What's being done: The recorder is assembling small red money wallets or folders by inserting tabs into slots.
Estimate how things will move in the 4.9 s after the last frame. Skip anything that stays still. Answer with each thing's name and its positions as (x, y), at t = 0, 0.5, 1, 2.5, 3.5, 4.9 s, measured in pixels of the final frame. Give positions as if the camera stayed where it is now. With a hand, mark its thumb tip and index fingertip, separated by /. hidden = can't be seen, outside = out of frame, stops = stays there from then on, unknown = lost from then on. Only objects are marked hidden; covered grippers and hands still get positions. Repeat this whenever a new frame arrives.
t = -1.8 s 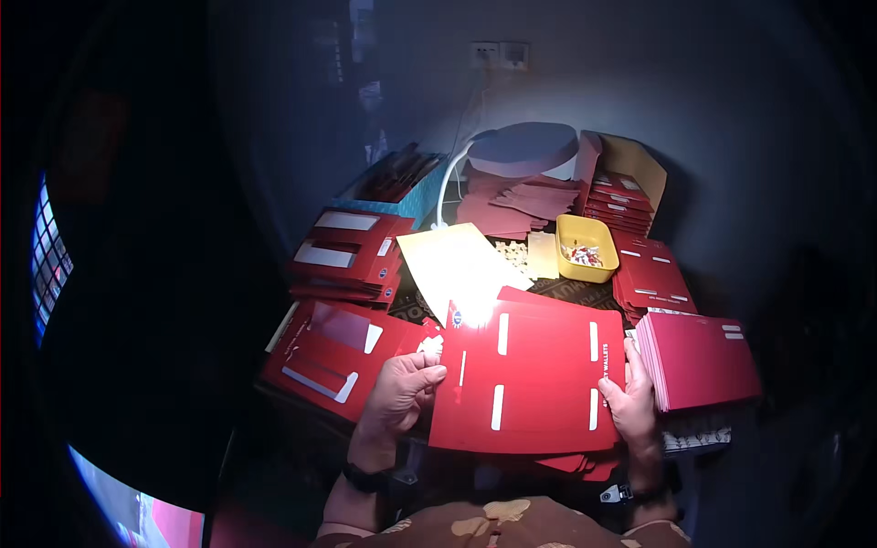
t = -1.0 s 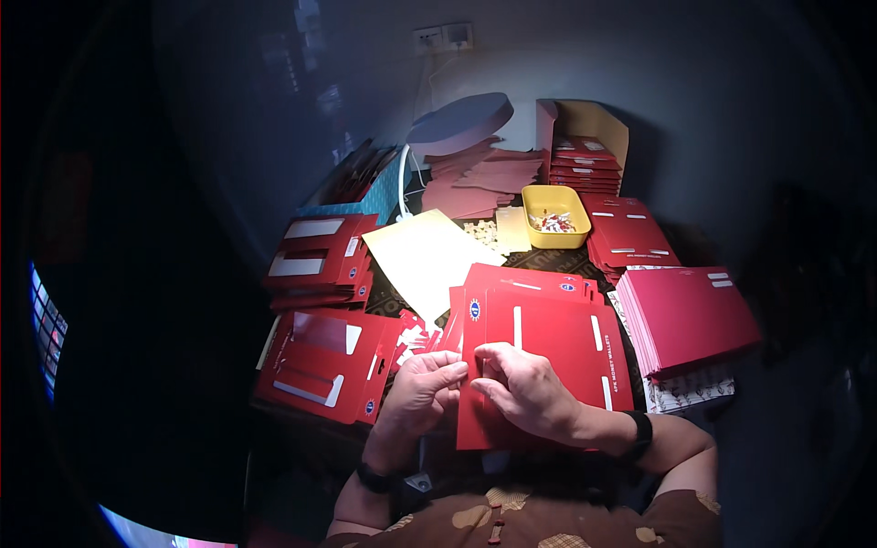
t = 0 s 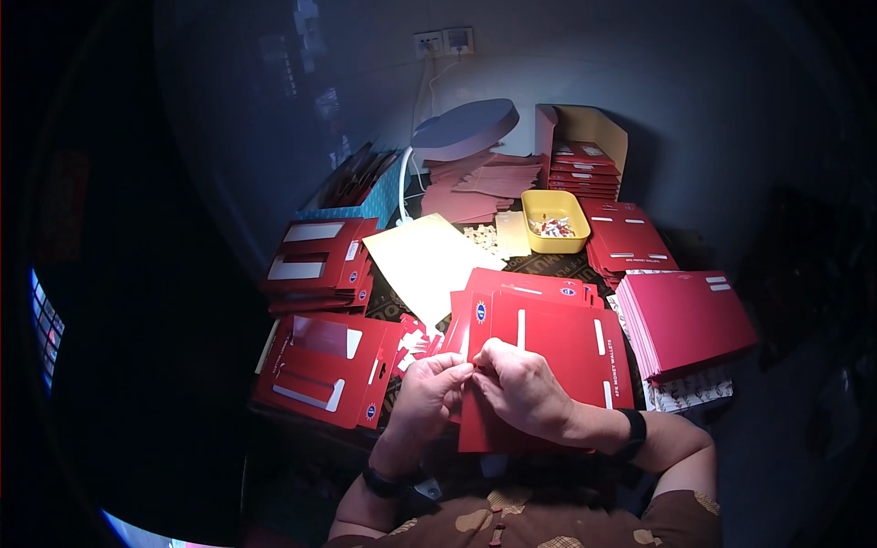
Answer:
red money wallet card: (547, 371) (541, 370) (509, 371) (492, 373) (664, 210) (628, 232)
small paper scrap: (473, 367) (468, 368) (506, 269) hidden hidden hidden
left hand: (464, 366)/(472, 368) (460, 366)/(464, 368) (412, 354)/(420, 354) (388, 343)/(402, 337) (418, 332)/(436, 335) (444, 353)/(440, 345)
right hand: (477, 374)/(485, 365) (476, 367)/(479, 364) (510, 262)/(509, 262) (530, 277)/(539, 304) (702, 201)/(692, 196) (563, 437)/(566, 393)

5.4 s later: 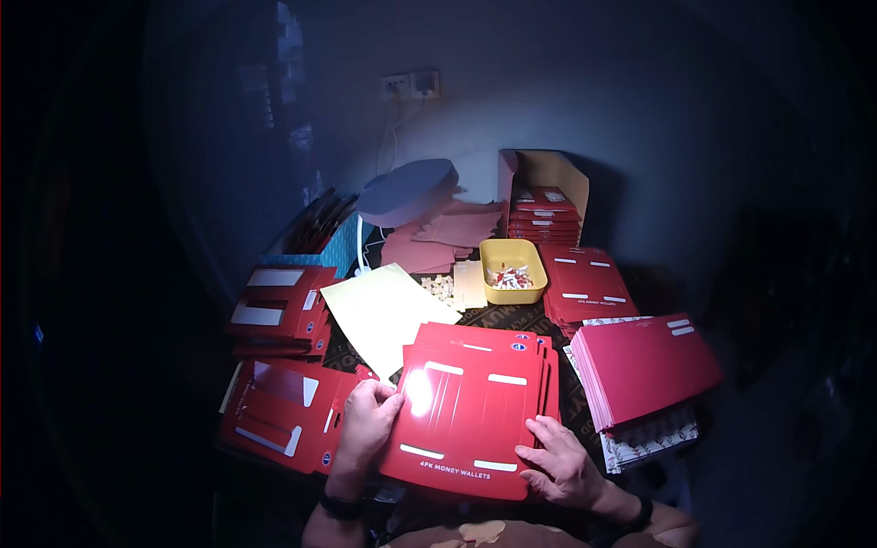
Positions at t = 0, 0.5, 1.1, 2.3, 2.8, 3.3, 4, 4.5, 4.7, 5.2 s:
red money wallet card: (466, 411) (463, 409) (459, 372) (463, 421) (489, 435) (499, 444) (495, 442) stops
left hand: (398, 397)/(392, 397) (400, 396)/(407, 383) (393, 398)/(396, 372) (374, 402)/(386, 401) (406, 419)/(411, 423) (412, 427)/(420, 432) stops
right hand: (521, 477)/(523, 450) (524, 473)/(527, 448) (579, 458)/(566, 409) (563, 428)/(577, 387) (478, 455)/(465, 427) (434, 453)/(437, 425) (428, 448)/(434, 423) (427, 447)/(435, 430) (428, 449)/(432, 431) (428, 441)/(433, 428)

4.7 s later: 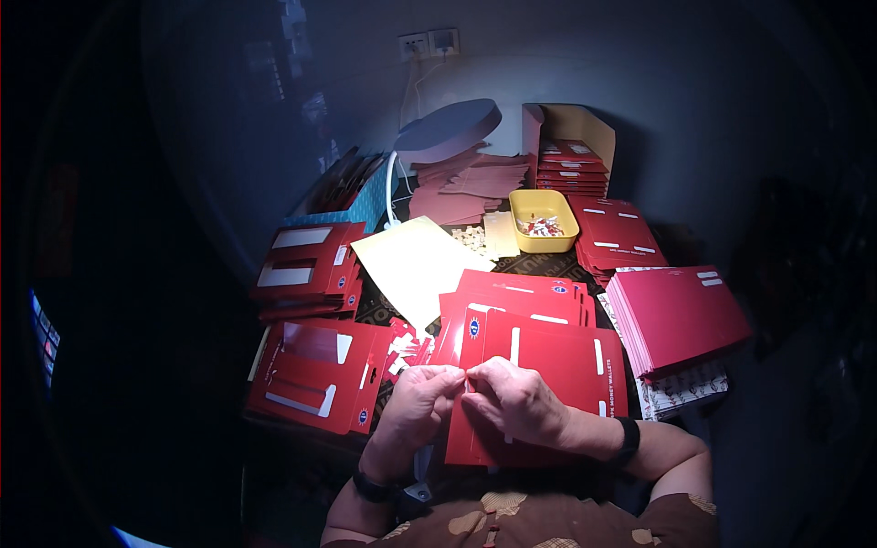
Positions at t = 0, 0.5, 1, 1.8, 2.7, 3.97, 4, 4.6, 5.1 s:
red money wallet card: (537, 386) (536, 384) (537, 385) (535, 385) (533, 387) (530, 386) (529, 386) (517, 379) (522, 386)
small paper scrap: hidden hidden hidden hidden (463, 381) hidden hidden (549, 285) (558, 213)
left hand: (454, 373)/(465, 381) (454, 370)/(462, 379) (457, 371)/(465, 378) (452, 371)/(460, 379) (451, 367)/(457, 375) (451, 366)/(456, 378) (451, 366)/(455, 377) (430, 354)/(439, 368) (435, 363)/(443, 375)
right hand: (469, 398)/(474, 378) (470, 390)/(475, 375) (473, 381)/(477, 372) (469, 379)/(474, 370) (467, 373)/(469, 372) (465, 387)/(467, 381) (464, 387)/(465, 382) (553, 270)/(553, 267) (560, 189)/(558, 194)

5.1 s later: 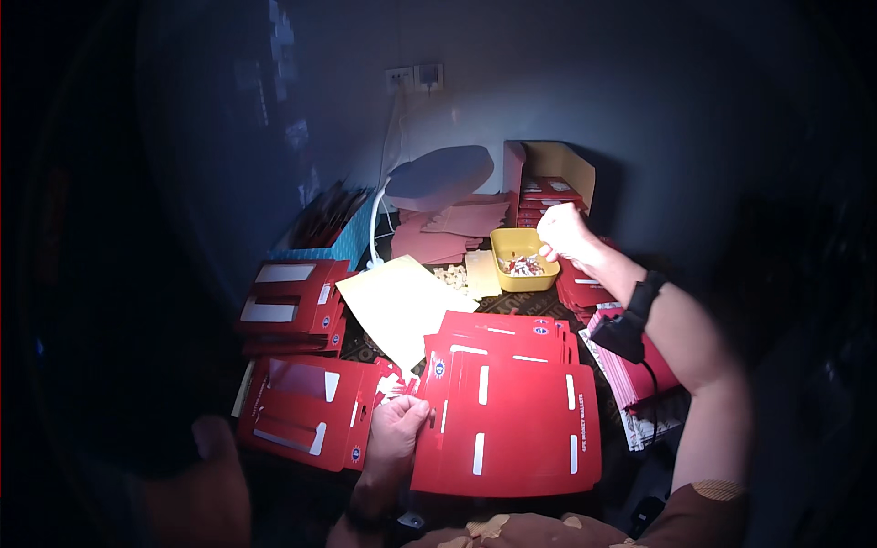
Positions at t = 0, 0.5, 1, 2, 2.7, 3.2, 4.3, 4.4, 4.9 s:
red money wallet card: (510, 421) (504, 435) (499, 439) (543, 293) (604, 257) (594, 268) stops
red money wallet card: (500, 345) (500, 345) (500, 345) (500, 345) (500, 345) (500, 345) (488, 407) (485, 407) (480, 408)
left hand: (424, 401)/(432, 413) (416, 410)/(424, 421) (411, 417)/(420, 426) (372, 368)/(394, 371) (380, 381)/(397, 386) (367, 383)/(377, 384) (423, 407)/(409, 400) (422, 405)/(408, 401) (422, 390)/(431, 383)
right hand: (543, 228)/(541, 233) (548, 245)/(540, 235) (534, 320)/(532, 326) (605, 253)/(594, 254) (650, 243)/(646, 243) (613, 255)/(605, 234) (528, 482)/(547, 419) (530, 483)/(547, 420) (539, 481)/(546, 421)

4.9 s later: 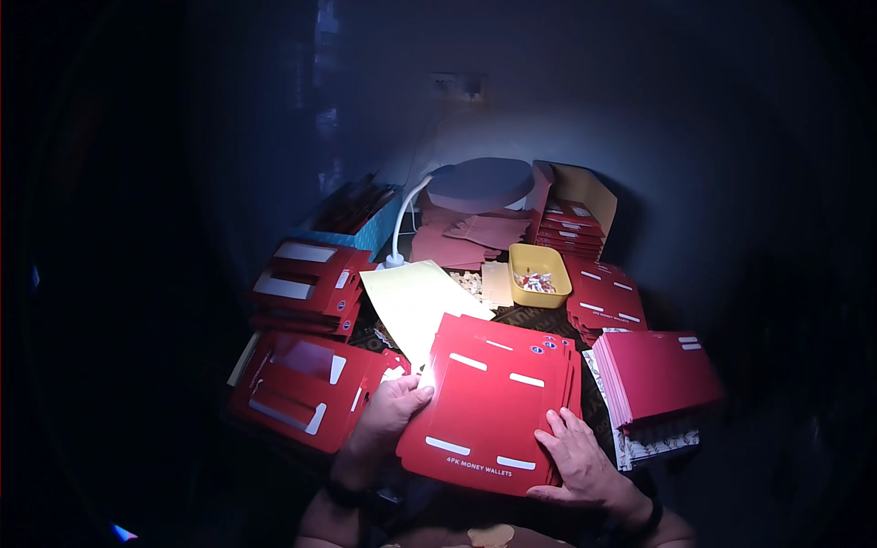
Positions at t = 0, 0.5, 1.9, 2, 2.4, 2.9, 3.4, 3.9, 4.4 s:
red money wallet card: (486, 411) (461, 354) (517, 407) (516, 409) (516, 410) stops
left hand: (429, 388)/(438, 382) (396, 384)/(404, 357) (445, 414)/(449, 410) (444, 414)/(448, 413) (444, 410)/(450, 418) (448, 412)/(455, 425) (450, 410)/(456, 422) (455, 414)/(457, 422) (453, 407)/(453, 418)
right hand: (529, 491)/(544, 434) (570, 436)/(570, 407) (481, 430)/(472, 399) (475, 430)/(467, 403) (465, 433)/(466, 404) (465, 431)/(464, 403) (465, 422)/(468, 405) (469, 414)/(471, 411) (465, 419)/(467, 419)

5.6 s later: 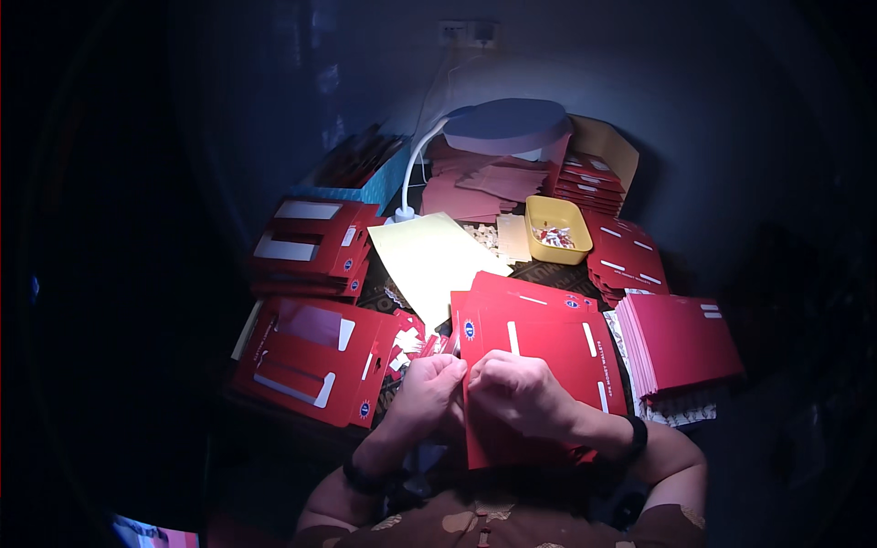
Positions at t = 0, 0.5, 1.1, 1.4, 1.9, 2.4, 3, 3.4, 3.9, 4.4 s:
red money wallet card: (541, 375) (541, 396) (494, 398) (496, 399) (492, 385) (574, 265) (643, 249) (637, 253) stops
small paper scrap: hidden (487, 344) (552, 253) (568, 228) hidden hidden hidden hidden hidden hidden
left hand: (463, 368)/(467, 380) (469, 394)/(472, 396) (405, 367)/(419, 366) (404, 374)/(419, 372) (395, 364)/(409, 353) (381, 331)/(405, 326) (380, 335)/(400, 337) (389, 340)/(404, 341) (428, 362)/(430, 356) (432, 375)/(431, 376)
right hand: (479, 391)/(484, 390) (493, 339)/(492, 342) (567, 186)/(564, 191) (583, 204)/(578, 205) (537, 238)/(538, 259) (635, 227)/(623, 224) (686, 252)/(679, 255) (674, 254)/(675, 259) (600, 381)/(595, 367) (580, 412)/(597, 388)

